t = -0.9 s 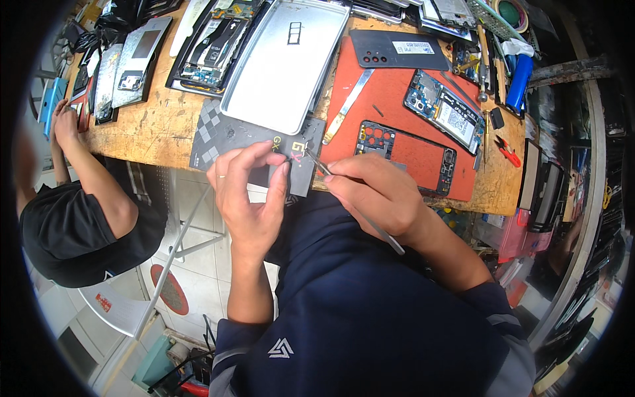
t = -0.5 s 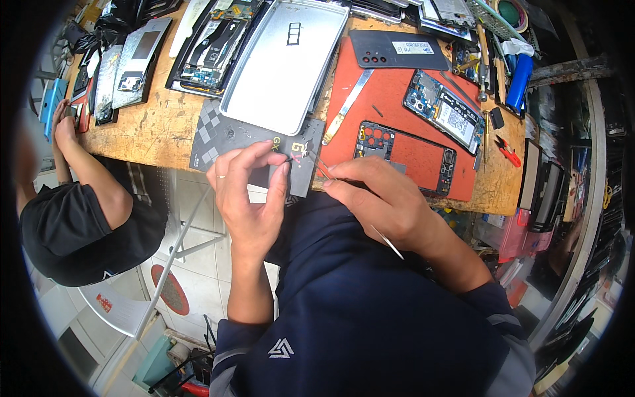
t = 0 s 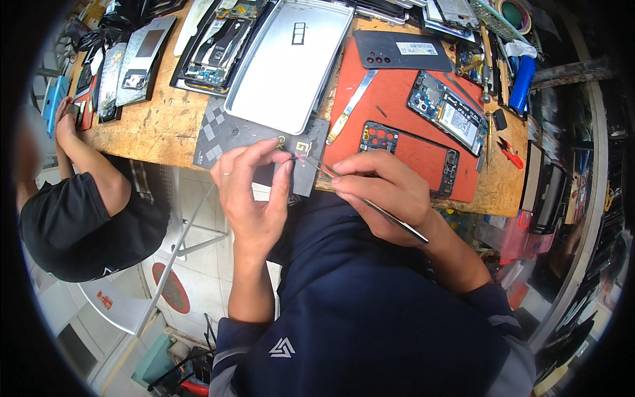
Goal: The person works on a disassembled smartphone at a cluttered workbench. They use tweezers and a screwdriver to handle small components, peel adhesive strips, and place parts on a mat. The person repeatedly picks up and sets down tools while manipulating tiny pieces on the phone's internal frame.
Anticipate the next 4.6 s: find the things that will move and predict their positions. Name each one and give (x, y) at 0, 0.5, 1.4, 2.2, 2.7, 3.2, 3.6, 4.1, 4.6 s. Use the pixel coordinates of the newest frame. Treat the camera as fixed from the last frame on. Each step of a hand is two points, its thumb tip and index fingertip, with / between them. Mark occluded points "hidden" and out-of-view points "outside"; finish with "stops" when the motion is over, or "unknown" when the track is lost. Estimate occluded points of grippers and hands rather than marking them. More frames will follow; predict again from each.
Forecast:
metal tweezers: (362, 198) (359, 197) (361, 196) (361, 195) (361, 196) (361, 196) (360, 196) (360, 196) (425, 183)
tiny black phone component: (295, 158) (294, 158) hidden (294, 158) (295, 158) (295, 159) (294, 158) (294, 158) (305, 176)

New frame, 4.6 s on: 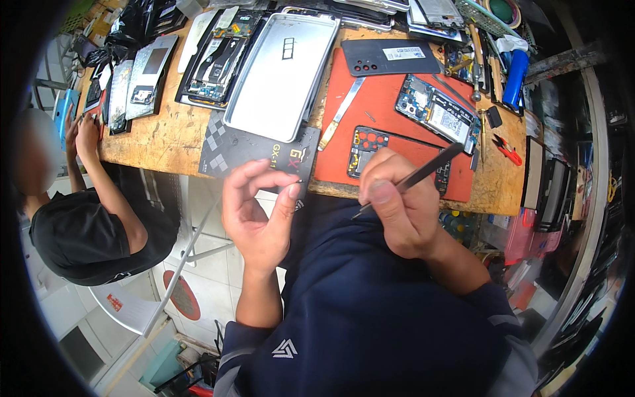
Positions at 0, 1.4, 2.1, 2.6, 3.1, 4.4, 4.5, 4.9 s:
metal tweezers: (409, 182) (406, 193) (398, 200) (395, 206) (390, 209) (394, 192) stops
tiny black phone component: (300, 181) (372, 193) (367, 194) (364, 196) (361, 198) (358, 201) (358, 203) (363, 203)
left hand: (295, 185)/(261, 158) (353, 196)/(351, 173) (351, 199)/(338, 168) (348, 201)/(336, 169) (346, 203)/(337, 175) (345, 206)/(322, 166) (346, 207)/(322, 168) (351, 206)/(336, 172)
right hand: (367, 186)/(365, 195) (379, 201)/(381, 189) (372, 204)/(378, 194) (369, 205)/(378, 198) (367, 205)/(368, 200) (365, 209)/(362, 203) (365, 208)/(362, 206) (371, 207)/(369, 208)

